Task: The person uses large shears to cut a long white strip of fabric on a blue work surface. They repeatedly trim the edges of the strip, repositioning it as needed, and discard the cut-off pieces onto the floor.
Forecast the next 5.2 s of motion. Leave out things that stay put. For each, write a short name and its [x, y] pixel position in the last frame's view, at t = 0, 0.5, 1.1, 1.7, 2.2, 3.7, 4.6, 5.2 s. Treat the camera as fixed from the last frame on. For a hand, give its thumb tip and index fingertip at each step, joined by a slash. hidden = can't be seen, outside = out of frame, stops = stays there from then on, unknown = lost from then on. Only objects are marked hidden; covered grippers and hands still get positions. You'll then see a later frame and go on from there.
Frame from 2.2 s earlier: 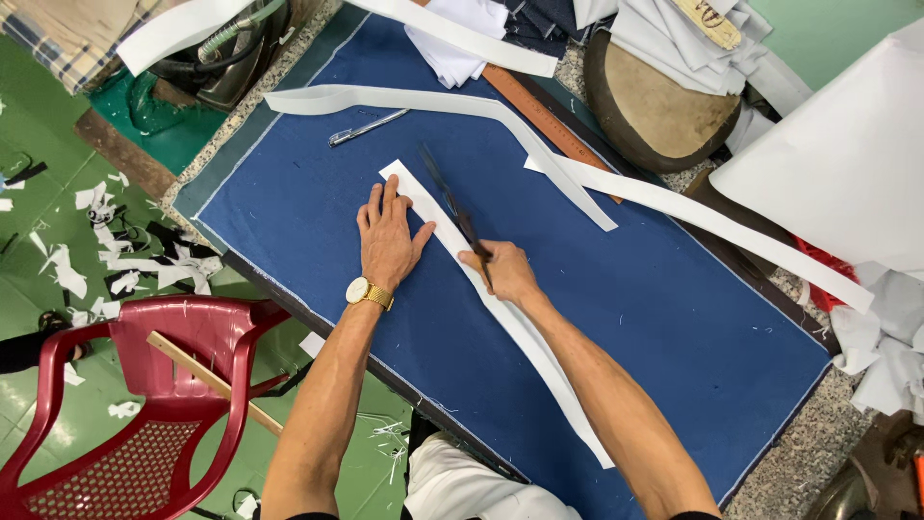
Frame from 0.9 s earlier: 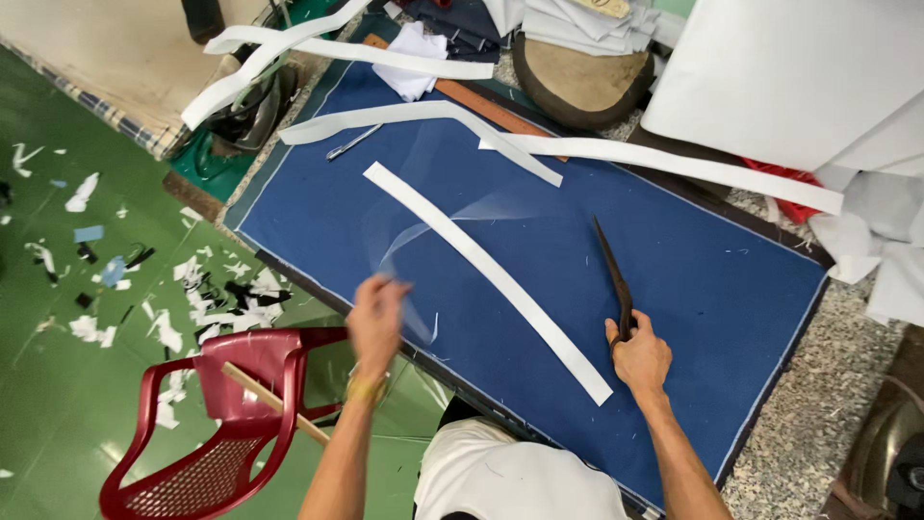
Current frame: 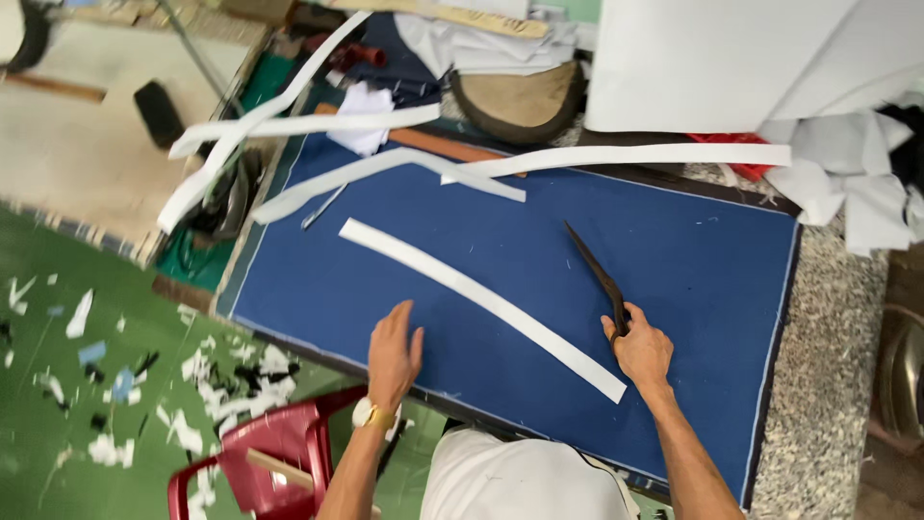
large black shears: [608, 286] [616, 281] [618, 288] [612, 285] [611, 285] [610, 280] [599, 289] [619, 340]
long white fabric strip: [488, 300] [492, 311] [437, 125] [381, 106] [381, 106] hidden hidden hidden
long white fabric strip: [390, 159] [390, 159] [390, 159] [390, 158] [430, 234] [409, 272] [436, 328] [460, 341]
left hand: [419, 330]/[412, 304] [446, 295]/[455, 279] [383, 126]/[388, 107] [429, 170]/[434, 158] [477, 241]/[474, 228] [366, 259]/[343, 260] [533, 359]/[513, 336] [525, 354]/[509, 342]
right hand: [606, 317]/[627, 305] [601, 315]/[628, 309] [603, 319]/[628, 314] [602, 314]/[625, 310] [600, 312]/[623, 305] [603, 316]/[624, 304] [608, 329]/[622, 307] [633, 379]/[636, 364]

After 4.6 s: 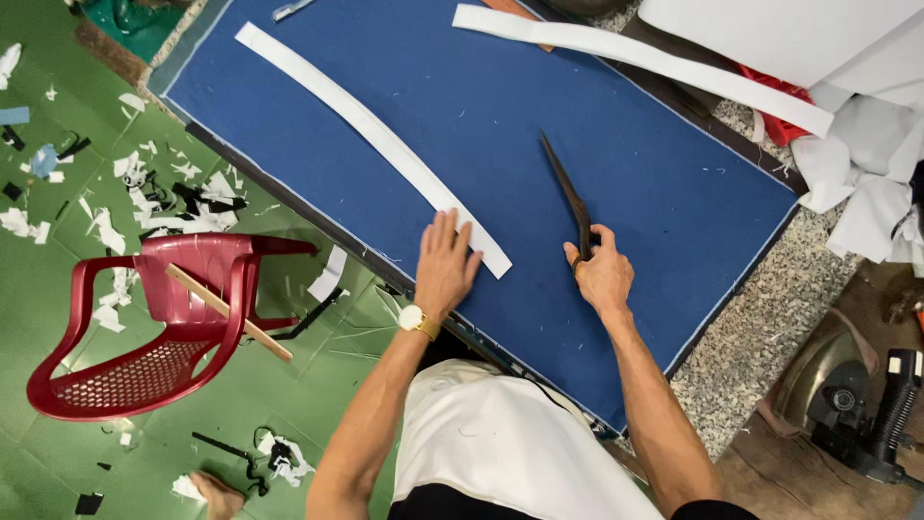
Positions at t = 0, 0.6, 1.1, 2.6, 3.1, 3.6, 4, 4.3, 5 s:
large black shears: [575, 207] [574, 262] [547, 334] [553, 343] [556, 347] [552, 341] stops
left hand: [482, 253]/[470, 223] [477, 245]/[464, 229] [489, 255]/[467, 226] [492, 272]/[469, 242] stops
right hand: [567, 248]/[590, 233] [573, 301]/[580, 290] [561, 379]/[559, 363] [566, 385]/[562, 369] [573, 383]/[567, 374] [567, 383]/[565, 369] [555, 382]/[557, 365] stops

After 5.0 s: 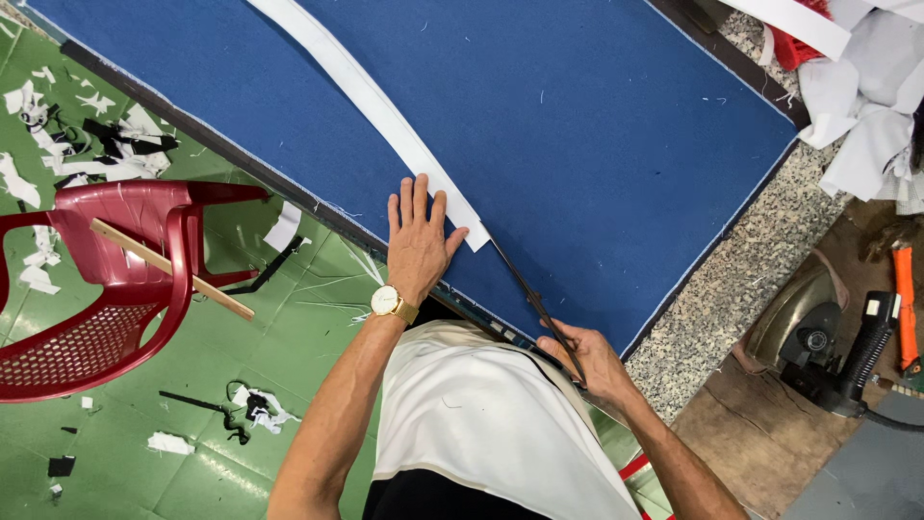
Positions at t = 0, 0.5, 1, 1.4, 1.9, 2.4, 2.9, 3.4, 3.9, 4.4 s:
large black shears: [534, 299] [535, 298] [528, 286] [526, 283] [523, 276] [516, 271] stops
right hand: [540, 343]/[541, 325] [541, 339]/[543, 327] [535, 325]/[536, 311] [533, 324]/[534, 311] [531, 314]/[534, 303] [523, 308]/[526, 296] stops

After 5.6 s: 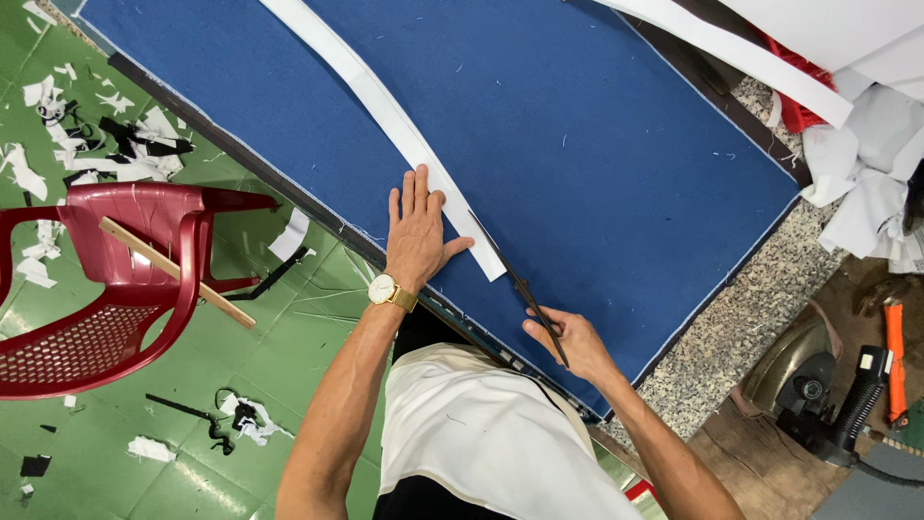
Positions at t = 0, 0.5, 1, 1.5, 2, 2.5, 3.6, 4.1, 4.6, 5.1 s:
large black shears: [521, 286] [516, 279] [513, 275] [507, 268] [514, 277] [513, 272] [510, 282] [507, 273] [499, 261] [495, 255]
left hand: [475, 244]/[445, 204] [476, 245]/[443, 204] [477, 245]/[443, 204] [476, 242]/[442, 205] [446, 207]/[433, 188] [452, 210]/[430, 172] [449, 214]/[429, 173] [450, 209]/[429, 169] [450, 209]/[423, 177] [449, 210]/[422, 178]
right hand: [526, 326]/[531, 317] [519, 319]/[524, 308] [516, 309]/[520, 302] [508, 306]/[513, 298] [515, 301]/[514, 294] [511, 305]/[512, 300] [510, 310]/[508, 296] [509, 307]/[511, 300] [499, 293]/[505, 288] [498, 295]/[504, 287]

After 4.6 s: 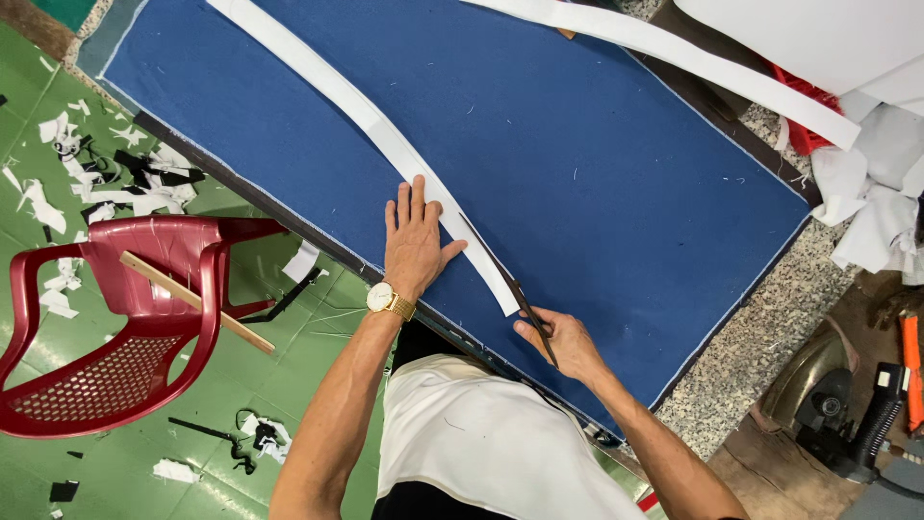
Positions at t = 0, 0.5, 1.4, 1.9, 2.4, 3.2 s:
large black shears: [515, 292] [512, 287] [511, 284] [505, 276] [506, 276] [498, 265]
right hand: [517, 324]/[523, 317] [517, 327]/[522, 317] [514, 318]/[522, 312] [505, 311]/[515, 303] [509, 310]/[517, 302] [500, 299]/[509, 292]

